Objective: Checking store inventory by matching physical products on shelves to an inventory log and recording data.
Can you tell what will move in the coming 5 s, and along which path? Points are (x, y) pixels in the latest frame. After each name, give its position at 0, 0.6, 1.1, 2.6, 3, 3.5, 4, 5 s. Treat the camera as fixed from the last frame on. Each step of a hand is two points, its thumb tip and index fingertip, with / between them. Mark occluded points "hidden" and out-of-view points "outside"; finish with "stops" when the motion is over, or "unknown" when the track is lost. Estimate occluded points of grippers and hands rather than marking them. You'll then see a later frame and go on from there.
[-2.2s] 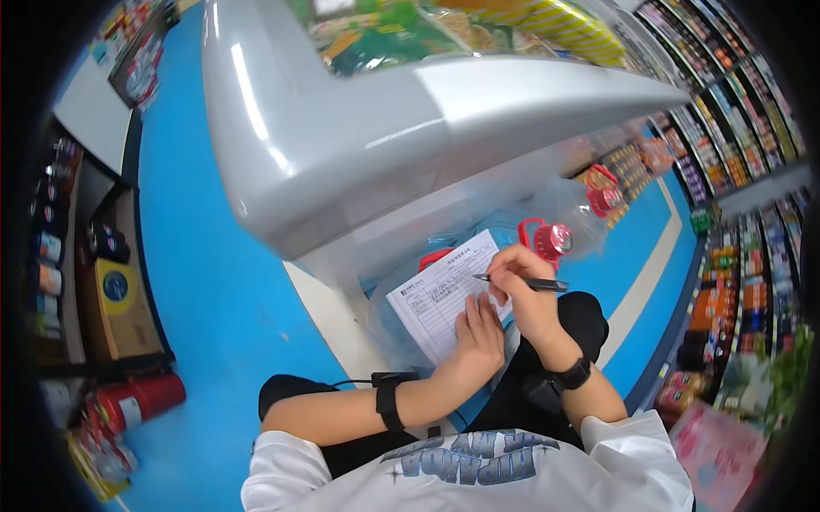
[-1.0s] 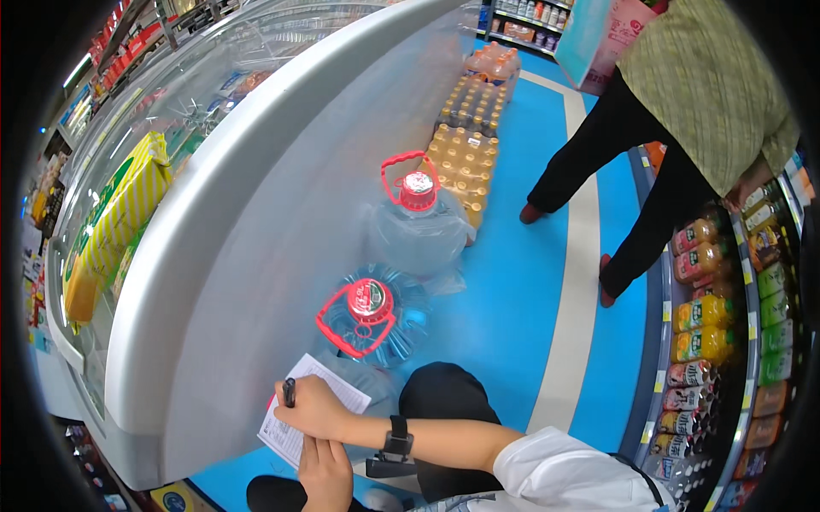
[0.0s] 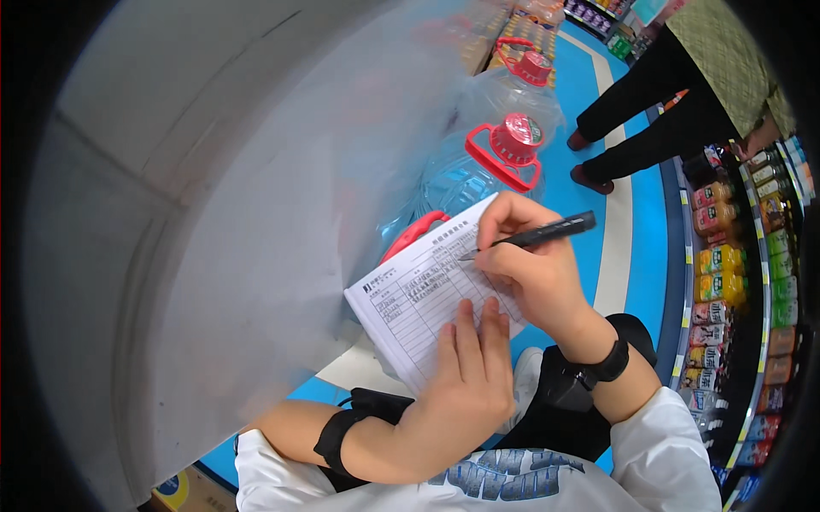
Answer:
white inventory log pad: (436, 294) (455, 304) (458, 310) (453, 315) stops
black pen: (536, 236) (557, 262) (573, 262) (552, 276) (553, 277) (558, 273) (558, 273) (566, 261)
left hand: (476, 364)/(492, 321) (519, 371)/(516, 349) (517, 377)/(518, 343) (506, 354)/(500, 325) (503, 351)/(500, 322) (513, 348)/(499, 323) (501, 353)/(499, 320) (503, 346)/(498, 319)
right hand: (483, 257)/(489, 248) (501, 278)/(515, 285) (511, 271)/(523, 278) (493, 280)/(503, 287) (495, 279)/(504, 289) (504, 272)/(511, 283) (499, 275)/(508, 285) (512, 264)/(521, 274)

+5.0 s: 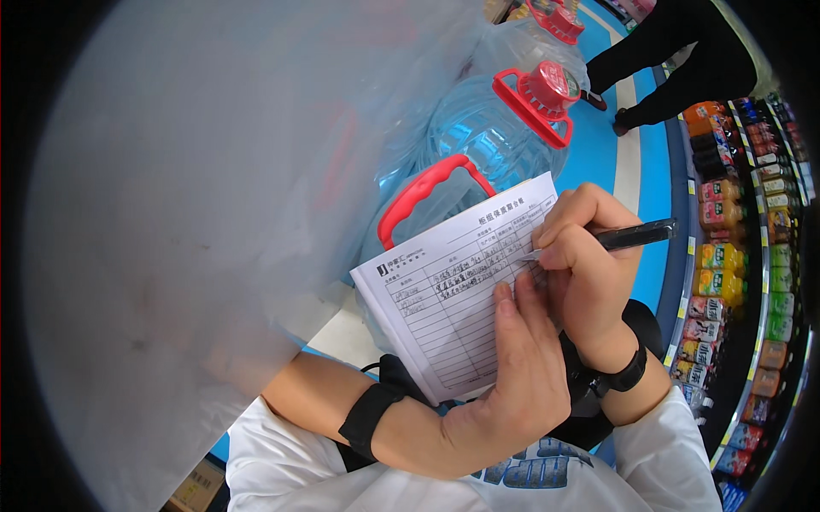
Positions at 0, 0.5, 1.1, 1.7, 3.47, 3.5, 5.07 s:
white inventory log pad: (461, 288) (475, 288) (482, 286) stops
black pen: (612, 239) (765, 189) hidden hidden hidden hidden hidden
left hand: (522, 332)/(520, 299) (513, 349)/(521, 300) (523, 340)/(531, 294) (519, 337)/(527, 291) (512, 329)/(518, 283) (512, 328)/(518, 282) (511, 334)/(517, 292)
right hand: (546, 234)/(557, 247) (756, 93)/(730, 45) unknown

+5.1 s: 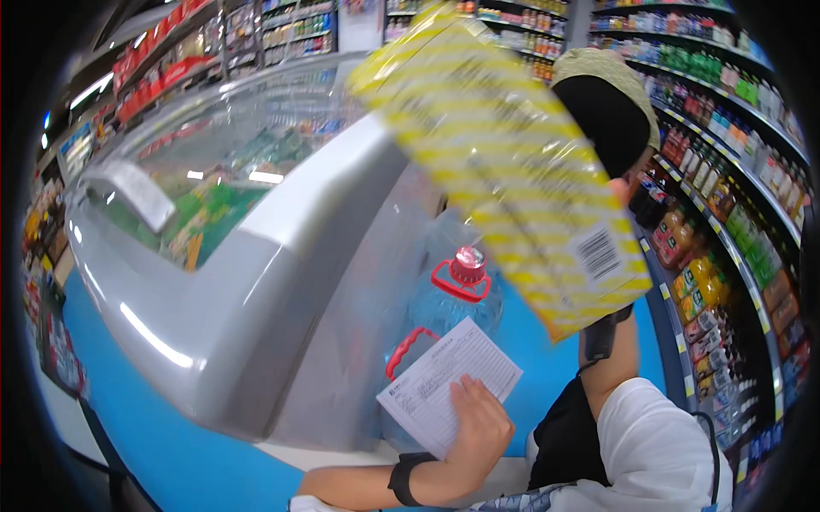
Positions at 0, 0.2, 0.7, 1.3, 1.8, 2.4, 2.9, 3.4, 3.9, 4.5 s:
white inventory log pad: (448, 387) (450, 384) (450, 388) (438, 391) stops
yellow striped biscuit pack with green label: (500, 166) (551, 121) hidden hidden hidden hidden hidden hidden hidden hidden
right hand: (553, 127)/(465, 115) (395, 113)/(404, 57) unknown

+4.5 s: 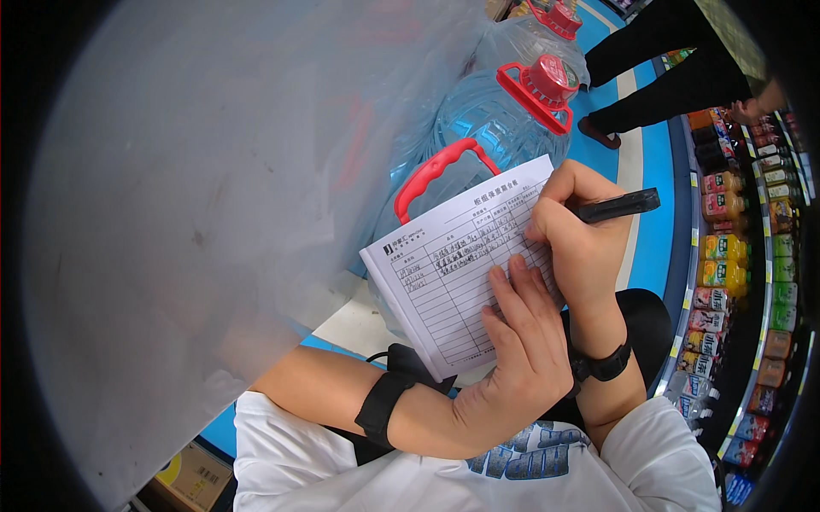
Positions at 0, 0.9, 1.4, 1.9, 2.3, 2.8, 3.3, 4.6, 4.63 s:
white inventory log pad: (464, 266) (463, 267) (466, 267) (479, 261) (486, 263) (495, 250) (539, 242) (625, 244) (629, 263)
black pen: (605, 209) (605, 212) (607, 212) (658, 193) (621, 243) (639, 264) (666, 263) (663, 218) (672, 229)
left hand: (513, 309)/(523, 272) (512, 307)/(522, 272) (515, 308)/(523, 272) (514, 308)/(523, 271) (512, 315)/(520, 278) (495, 358)/(530, 322) (448, 333)/(377, 220) (646, 380)/(662, 272) (650, 402)/(666, 288)
right hand: (536, 209)/(544, 218) (538, 208)/(547, 219) (540, 206)/(549, 219) (614, 173)/(602, 166) (589, 229)/(566, 209) (568, 269)/(573, 221) (606, 256)/(610, 212) (622, 228)/(605, 203) (630, 234)/(611, 208)

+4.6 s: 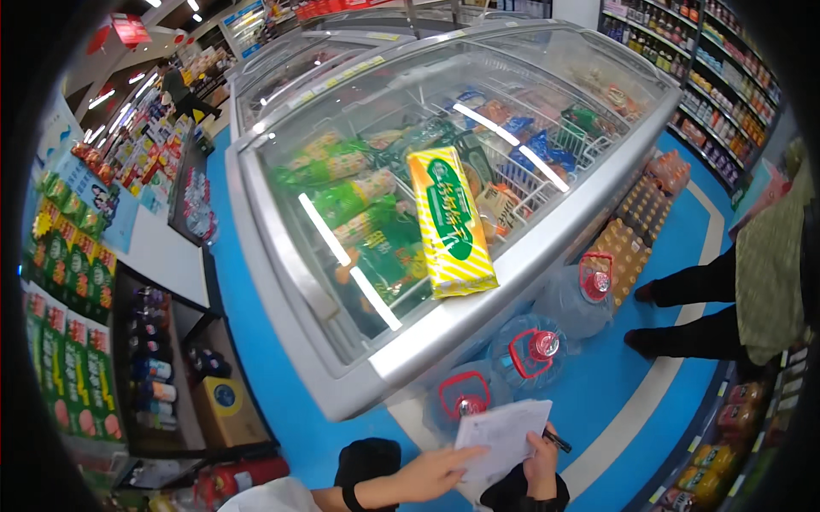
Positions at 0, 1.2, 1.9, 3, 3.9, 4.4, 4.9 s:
white inventory log pad: (501, 440) (388, 355) (351, 339) hidden hidden hidden hidden
black pen: (556, 440) (369, 350) hidden hidden hidden hidden hidden
yellow striped biscuit pack with green label: (451, 221) (451, 221) (420, 262) hidden hidden hidden hidden
left hand: (460, 473)/(484, 448) (345, 402)/(364, 377) (316, 307)/(348, 300) unknown
right hand: (529, 433)/(535, 418) (405, 363)/(411, 312) (403, 349)/(448, 327) unknown

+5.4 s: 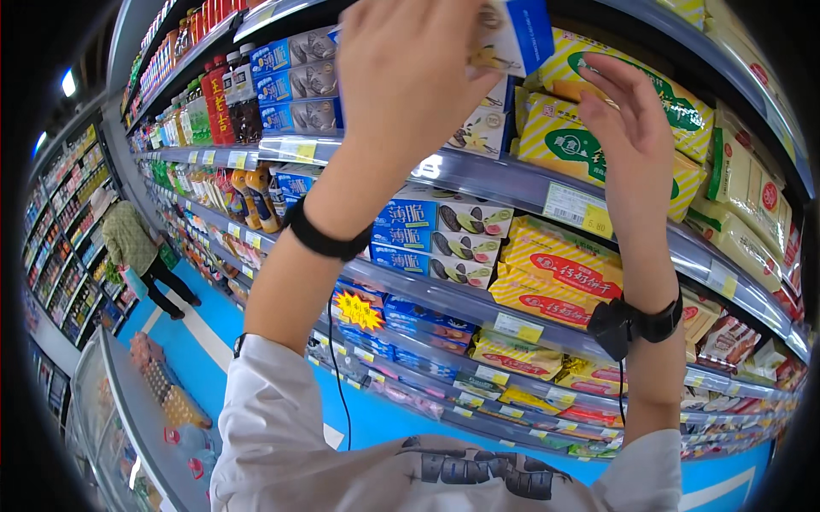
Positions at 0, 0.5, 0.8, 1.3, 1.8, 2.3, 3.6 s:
blue and white Oreo box: (461, 32) (319, 313) (407, 381) (417, 413) (426, 429) (387, 393) (391, 417)
left hand: (491, 56)/outside (257, 385)/(224, 300) (397, 411)/(356, 349) (392, 448)/(400, 368) (388, 468)/(426, 390) (386, 442)/(384, 350) (387, 353)/(418, 363)
right hand: (583, 102)/(590, 63) (451, 310)/(464, 222) (412, 350)/(390, 332) (397, 408)/(373, 368) (419, 428)/(384, 385) (427, 425)/(419, 383) (463, 440)/(454, 408)

